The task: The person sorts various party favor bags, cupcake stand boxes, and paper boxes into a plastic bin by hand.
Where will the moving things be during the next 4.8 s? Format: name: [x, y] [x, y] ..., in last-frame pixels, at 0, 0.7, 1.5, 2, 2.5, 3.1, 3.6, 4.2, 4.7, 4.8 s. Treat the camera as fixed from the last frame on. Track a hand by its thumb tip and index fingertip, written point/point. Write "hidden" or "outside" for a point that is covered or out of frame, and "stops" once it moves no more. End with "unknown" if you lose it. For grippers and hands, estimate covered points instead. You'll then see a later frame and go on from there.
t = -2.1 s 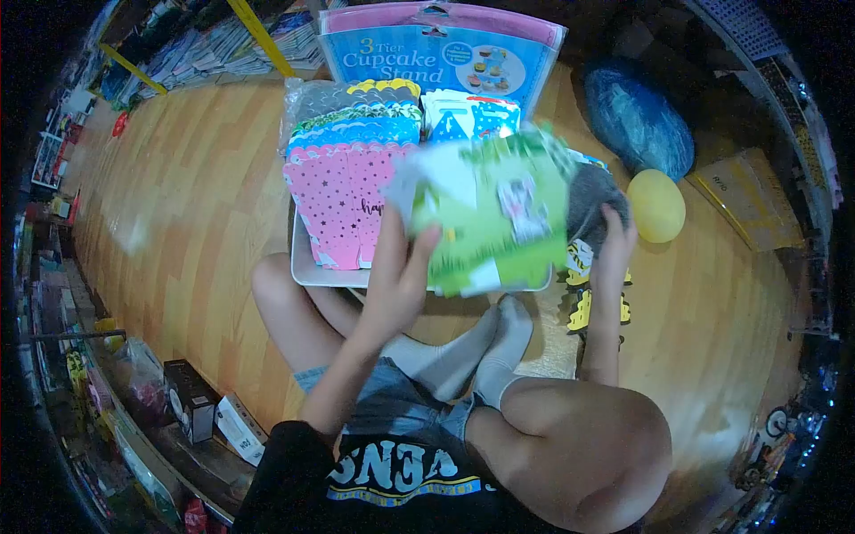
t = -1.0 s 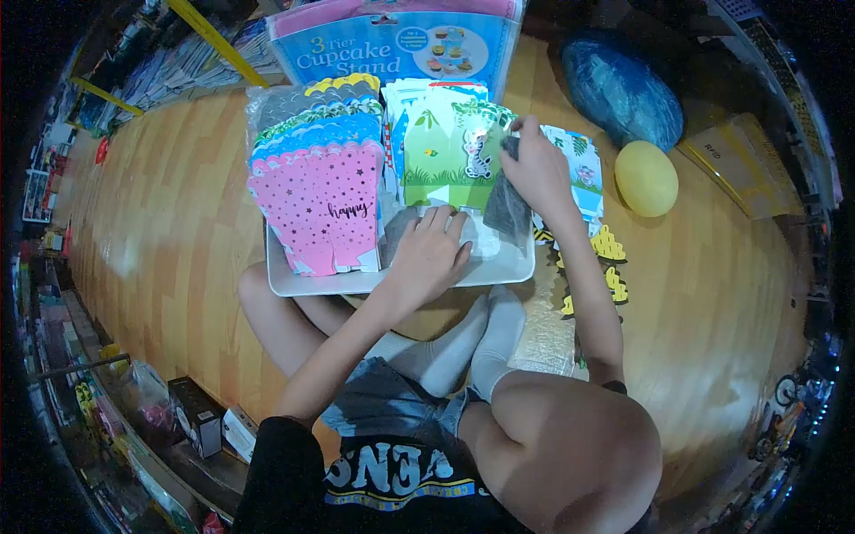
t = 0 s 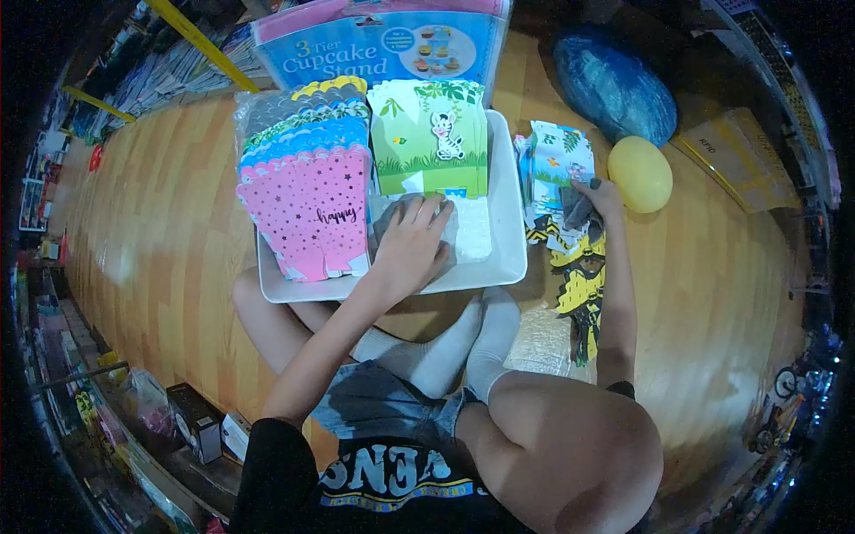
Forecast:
grey cleaning cloth: [580, 211] [599, 228] [590, 244] [579, 244] [635, 212] [516, 216] [362, 231] [477, 253] [520, 259] [575, 250]
stack of assorted blue flat paper boxes: [561, 163] [602, 170] [604, 190] [603, 194] [584, 193] [420, 237] [453, 346] [354, 259] [347, 266] [336, 260]
elephant and monkey flat paper box: hidden hidden hidden hidden [586, 193] [412, 240] [381, 252] [339, 269] [479, 172] [551, 139]
left hand: [442, 244]/[448, 206] [441, 241]/[443, 212] [568, 193]/[564, 151] [576, 196]/[569, 151] [556, 190]/[527, 141] [372, 251]/[350, 211] [425, 273]/[448, 231] [330, 269]/[299, 241] [307, 272]/[300, 252] [307, 271]/[295, 249]
right hand: [572, 185]/[592, 189] [607, 203]/[622, 188] [592, 219]/[607, 206] [593, 222]/[605, 212] [596, 248]/[636, 185] [498, 208]/[474, 195] [378, 253]/[361, 161] [443, 264]/[472, 217] [508, 214]/[513, 207] [525, 216]/[533, 197]

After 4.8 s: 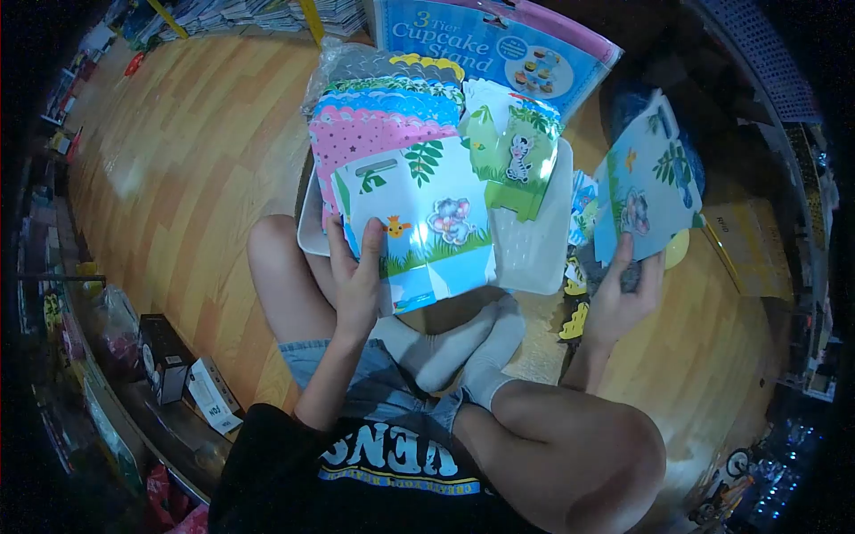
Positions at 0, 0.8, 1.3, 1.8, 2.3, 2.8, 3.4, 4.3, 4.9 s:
grey cleaning cloth: [628, 274] [483, 177] [535, 254] [544, 232] [450, 223] [554, 237] [542, 248] [498, 271] [487, 241]
stack of assorted blue flat paper boxes: [414, 224] [436, 262] [424, 242] [385, 216] [429, 270] [451, 261] [433, 263] [468, 244] [436, 253]
elephant and monkey flat paper box: [647, 183] [443, 249] [435, 229] [512, 152] stops
bunch of elephant and monkey flat boxes: hidden hidden hidden [392, 213] [426, 231] [471, 256] [442, 271] [482, 241] [448, 251]
left hand: [378, 226]/[363, 203] [422, 257]/[385, 227] [400, 239]/[364, 213] [325, 221]/[328, 211] [418, 270]/[404, 244] [409, 261]/[383, 240] [380, 260]/[367, 240] [424, 255]/[401, 228] [418, 255]/[395, 232]
right hand: [596, 235]/[605, 223] [497, 250]/[490, 213] [507, 245]/[520, 211] [558, 193]/[587, 192] [436, 305]/[433, 253] [513, 243]/[526, 219] [510, 254]/[519, 236] [456, 304]/[465, 274] [478, 283]/[471, 254]

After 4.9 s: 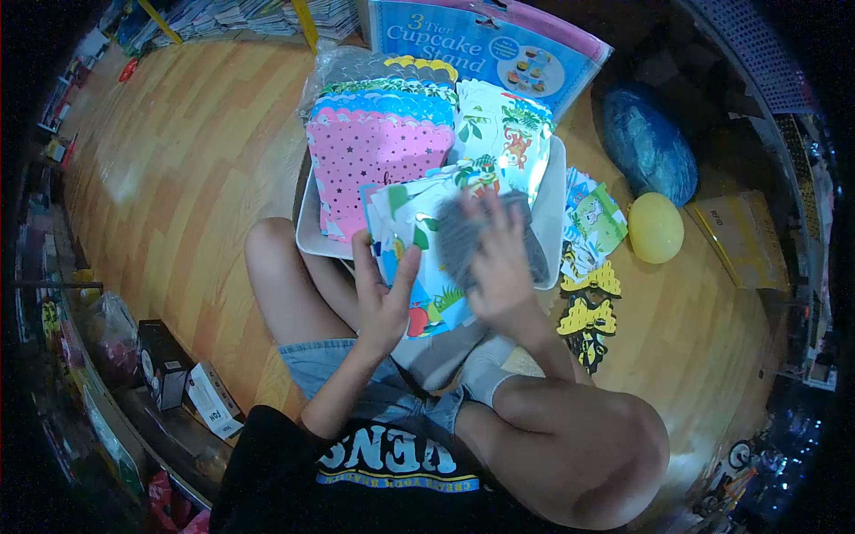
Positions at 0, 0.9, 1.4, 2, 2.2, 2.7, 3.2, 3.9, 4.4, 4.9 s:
grey cleaning cloth: [484, 238] [554, 216] [543, 214] [553, 243] [616, 265] [545, 278] [546, 244] [523, 245] [530, 248] [482, 236]
stack of assorted blue flat paper boxes: [434, 250] [462, 281] [327, 353] [404, 301] [422, 274] [453, 239] [387, 234] [426, 250] [428, 256] [438, 263]
bunch of elephant and monkey flat boxes: [448, 243] [475, 273] [337, 350] [410, 298] [431, 267] [476, 222] [497, 140] stops
Peppa Pig flat paper box: hidden hidden hidden hidden hidden hidden [390, 232] [430, 247] [441, 249] [458, 243]
left hand: [416, 252]/[393, 230] [413, 280]/[394, 242] [303, 312]/[324, 257] [342, 266]/[336, 228] [362, 250]/[351, 219] [397, 229]/[388, 206] [334, 229]/[324, 211] [362, 233]/[352, 209] [381, 242]/[367, 224] [420, 252]/[393, 224]
right hand: [476, 279]/[468, 250] [551, 224]/[554, 205] [535, 225]/[539, 203] [544, 241]/[554, 222] [595, 272]/[618, 238] [524, 247]/[525, 244] [527, 210]/[552, 197] [491, 238]/[503, 235] [502, 242]/[510, 245] [448, 267]/[438, 216]

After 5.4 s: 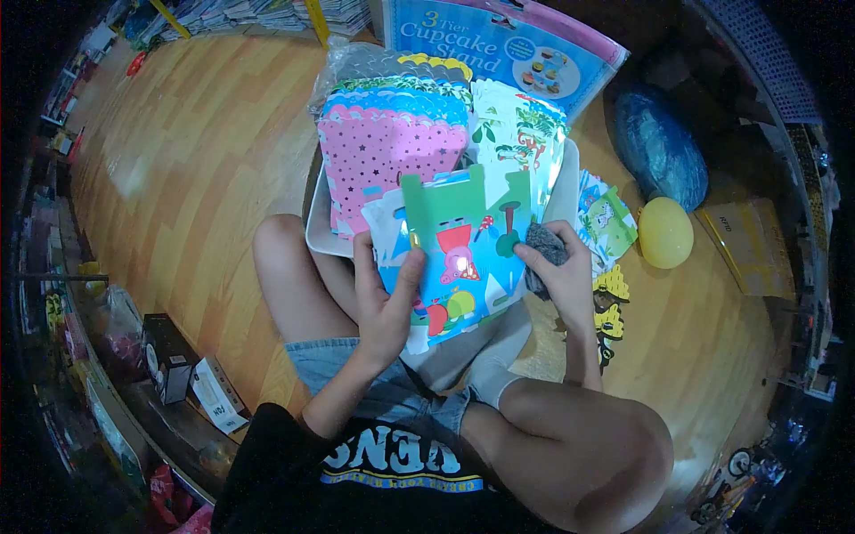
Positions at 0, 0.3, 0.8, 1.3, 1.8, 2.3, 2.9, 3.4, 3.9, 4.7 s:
grey cleaning cloth: [544, 254] [552, 264] [557, 266] [526, 243] [476, 239] [553, 240] [540, 288] [541, 294] [538, 288] [553, 244]
stack of assorted blue flat paper boxes: [444, 263] [448, 270] [445, 281] [455, 269] [447, 276] [419, 261] [431, 283] [425, 286] [424, 287] [366, 250]
Peppa Pig flat paper box: [468, 250] [487, 254] [513, 274] [473, 260] [473, 263] [436, 250] [477, 265] [493, 275] [477, 262] [509, 170]
left hand: [419, 256]/[396, 232] [429, 264]/[406, 233] [443, 274]/[415, 227] [423, 249]/[413, 222] [447, 275]/[421, 239] [396, 258]/[365, 227] [414, 280]/[382, 229] [433, 290]/[383, 233] [424, 284]/[378, 233] [312, 256]/[302, 233]
right hand: [523, 247]/[538, 234] [522, 251]/[529, 235] [545, 260]/[533, 228] [555, 273]/[542, 247] [467, 286]/[475, 227] [564, 214]/[578, 195] [526, 249]/[512, 234] [533, 253]/[513, 235] [525, 247]/[525, 248] [560, 202]/[583, 211]

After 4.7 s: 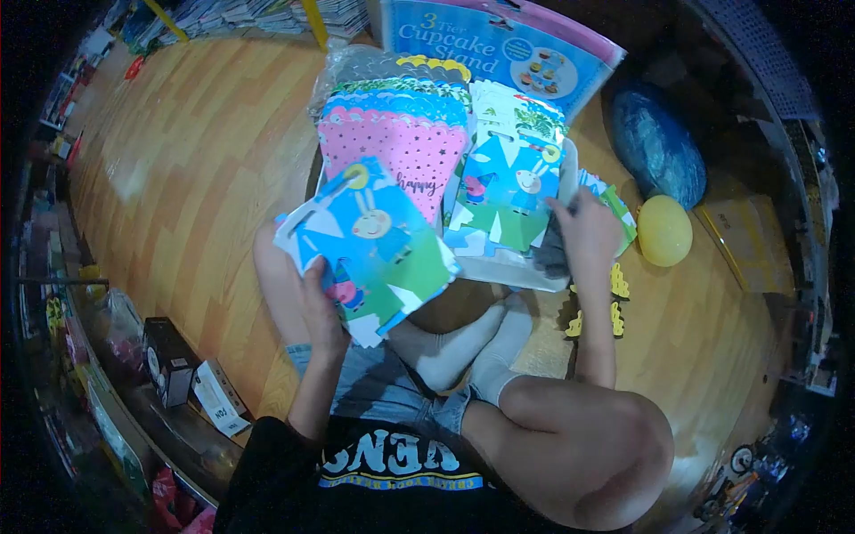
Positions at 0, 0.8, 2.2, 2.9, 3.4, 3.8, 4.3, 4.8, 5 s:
grey cleaning cloth: [553, 243] [535, 275] [540, 313] [527, 307] [543, 314] [553, 284] [575, 261] [500, 233] [491, 239]
stack of assorted blue flat paper boxes: [367, 251] [435, 276] [407, 281] [410, 275] [404, 268] [328, 236] [392, 256] [429, 274] [427, 273]
Peppa Pig flat paper boxes: [370, 250] [448, 267] [481, 259] [446, 290] [485, 279] [515, 200] [510, 176] stops
puppy paw-print flat paper box: hidden hidden hidden hidden [408, 270] [334, 238] [399, 258] [434, 275] [433, 274]
left hand: [314, 257]/[304, 235] [403, 263]/[373, 229] [366, 264]/[351, 231] [407, 266]/[371, 230] [371, 254]/[354, 226] [271, 244]/[268, 231] [329, 252]/[324, 230] [404, 268]/[393, 244] [401, 264]/[390, 240]
right hand: [559, 201]/[582, 210] [513, 267]/[528, 249] [528, 265]/[532, 252] [501, 281]/[503, 262] [529, 264]/[523, 249] [561, 204]/[567, 202] [583, 239]/[620, 208] [457, 269]/[456, 205] [445, 285]/[438, 219]

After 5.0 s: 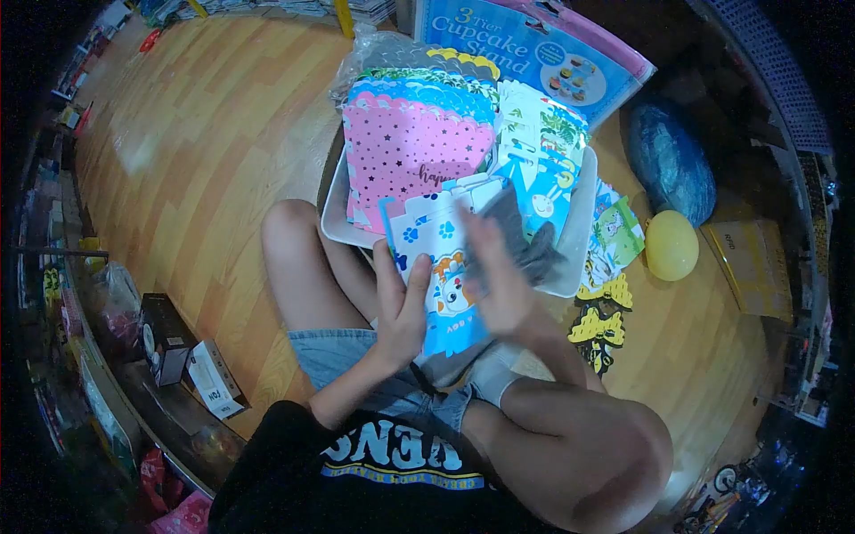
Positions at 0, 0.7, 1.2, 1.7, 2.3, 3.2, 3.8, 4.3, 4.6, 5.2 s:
grey cleaning cloth: [514, 240] [552, 248] [563, 250] [585, 268] [549, 253] [669, 312] [571, 274] [527, 226] [570, 230] [514, 261]
stack of assorted blue flat paper boxes: [448, 270] [435, 247] [418, 267] [423, 276] [428, 266] [379, 233] [426, 253] [428, 246] [424, 254] [447, 277]
puppy paw-print flat paper box: [452, 271] [448, 250] [479, 234] [496, 245] [475, 249] [734, 274] [543, 199] stops
blue doghouse flat paper box: hidden hidden [415, 272] [419, 280] [428, 276] [385, 233] [439, 257] [453, 251] [494, 231] [489, 225]
left hand: [422, 258]/[412, 233] [399, 236]/[375, 208] [373, 232]/[366, 205] [396, 236]/[391, 214] [438, 258]/[406, 227] [340, 221]/[312, 200] [391, 240]/[366, 211] [409, 239]/[375, 206] [399, 232]/[379, 209] [450, 260]/[421, 219]
right hand: [463, 282]/[464, 216] [516, 239]/[535, 237] [535, 232]/[538, 230] [569, 262]/[566, 266] [449, 307]/[440, 247] [740, 291]/[736, 275] [563, 293]/[607, 245] [496, 244]/[516, 205] [549, 230]/[558, 225] [482, 301]/[497, 251]

